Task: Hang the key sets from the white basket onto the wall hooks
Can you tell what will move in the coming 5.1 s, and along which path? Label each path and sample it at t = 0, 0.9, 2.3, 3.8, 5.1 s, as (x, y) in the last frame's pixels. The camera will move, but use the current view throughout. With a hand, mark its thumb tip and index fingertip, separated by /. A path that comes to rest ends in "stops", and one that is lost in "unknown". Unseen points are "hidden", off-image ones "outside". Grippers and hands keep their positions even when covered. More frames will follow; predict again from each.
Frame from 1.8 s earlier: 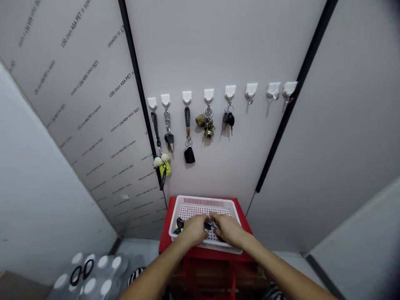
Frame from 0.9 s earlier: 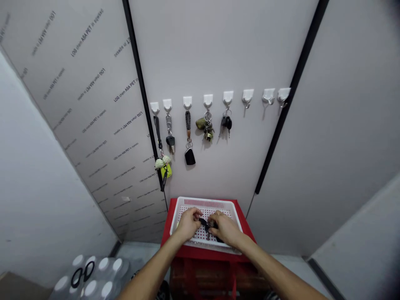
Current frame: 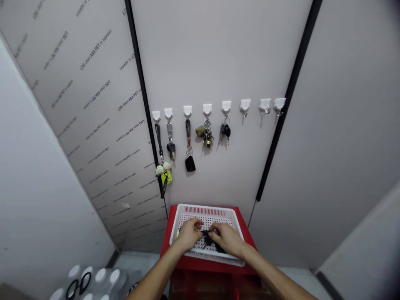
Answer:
large bunch of black keys: (207, 237) (208, 234) (228, 159) (242, 127) (242, 127)
black and silver key set: hidden hidden (190, 242) (199, 233) (216, 197)
left hand: (198, 235)/(203, 227) (199, 234)/(202, 226) (232, 164)/(229, 156) (197, 235)/(198, 233) (217, 192)/(217, 193)
right hand: (211, 233)/(210, 235) (217, 236)/(210, 233) (237, 151)/(238, 150) (219, 231)/(218, 233) (218, 186)/(217, 191)

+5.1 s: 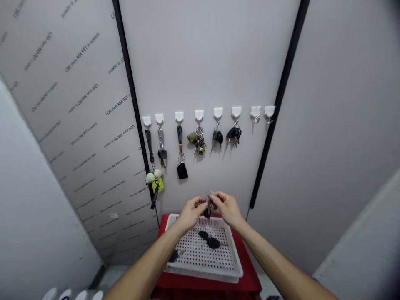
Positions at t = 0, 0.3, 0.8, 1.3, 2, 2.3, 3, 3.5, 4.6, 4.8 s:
black and silver key set: (208, 208) (234, 161) (256, 132) (251, 139) stops
key set with two black heads: (210, 240) (210, 240) (210, 240) (210, 240) (201, 239) (203, 239) (246, 164) (271, 130) (267, 116) (267, 116)
left hand: (209, 203)/(209, 203) (232, 166)/(231, 158) (252, 142)/(254, 134) (200, 230)/(202, 221) (196, 248)/(200, 230) (203, 245)/(207, 234) (246, 168)/(248, 164) (269, 140)/(271, 131) (170, 154)/(155, 121) (184, 157)/(170, 121)
right hand: (210, 196)/(209, 201) (237, 151)/(235, 155) (258, 120)/(258, 128) (238, 199)/(234, 197) (207, 246)/(201, 245) (205, 234)/(199, 235) (253, 155)/(250, 155) (277, 120)/(274, 120) (196, 150)/(209, 111) (198, 153)/(210, 116)

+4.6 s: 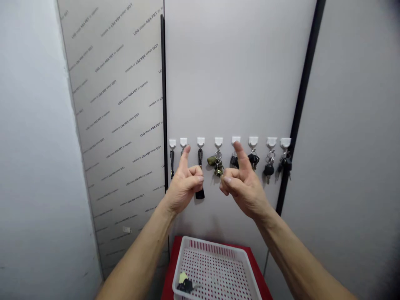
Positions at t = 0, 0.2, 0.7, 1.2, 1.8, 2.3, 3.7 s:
key set with neon yellow tag and pale green charm: (173, 163) (173, 163) (175, 197) (171, 173) (190, 203) (196, 197) (167, 166)
car key with gray strap: (183, 169) (183, 169) (183, 168) (173, 143) (203, 165) (205, 164) hidden
black fob with brown leather strap: (200, 188) (200, 188) (200, 188) (200, 188) (200, 185) (200, 172) (184, 152)
key bunch with olive and brass charms: (216, 164) (216, 164) (216, 163) (221, 144) (218, 153) (219, 157) (210, 158)
left hand: (205, 178)/(189, 149) (216, 182)/(202, 150) (183, 175)/(172, 167) (174, 139)/(174, 142) (201, 171)/(200, 163) (205, 163)/(206, 165) (193, 139)/(192, 141)
right hand: (225, 177)/(235, 146) (227, 179)/(236, 149) (216, 170)/(218, 160) (227, 137)/(223, 141) (218, 146)/(216, 151) (226, 140)/(222, 147) (210, 147)/(211, 149)

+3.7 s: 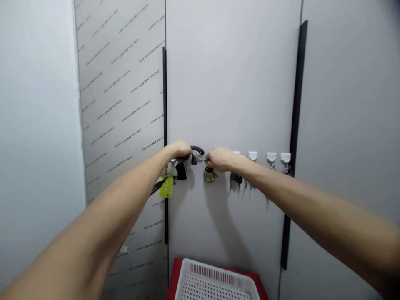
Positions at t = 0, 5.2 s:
key set with two black heads: (288, 171) (328, 146)
right hand: (209, 163)/(210, 164) (316, 145)/(313, 144)

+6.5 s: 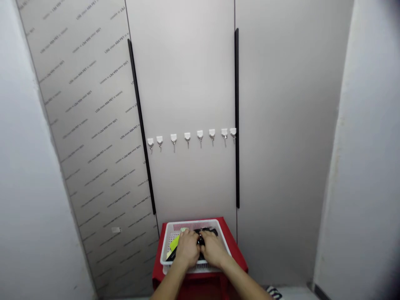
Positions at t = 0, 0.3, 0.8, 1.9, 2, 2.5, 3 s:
key set with neon yellow tag and pale green charm: (175, 243) (175, 243) (187, 237) (186, 238) (184, 237) (183, 240) hidden
left hand: (198, 244)/(200, 241) (196, 257)/(201, 249) (178, 247)/(182, 242) (185, 258)/(181, 249) (183, 255)/(182, 244) (177, 239)/(179, 238) unknown
right hand: (203, 246)/(199, 234) (203, 254)/(200, 242) (202, 254)/(200, 245) (198, 248)/(195, 240) (195, 247)/(192, 238) (191, 242)/(186, 238) (204, 250)/(198, 237)

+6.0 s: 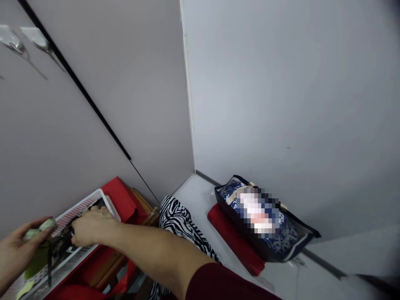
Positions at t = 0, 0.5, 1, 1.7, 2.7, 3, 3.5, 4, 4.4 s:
key set with neon yellow tag and pale green charm: hidden hidden (37, 255) (28, 264) outside outside outside stops
right hand: (70, 243)/(77, 232) (70, 244)/(77, 235) (69, 250)/(76, 240) (61, 249)/(66, 244) (69, 226)/(64, 215) (54, 235)/(45, 230) unknown

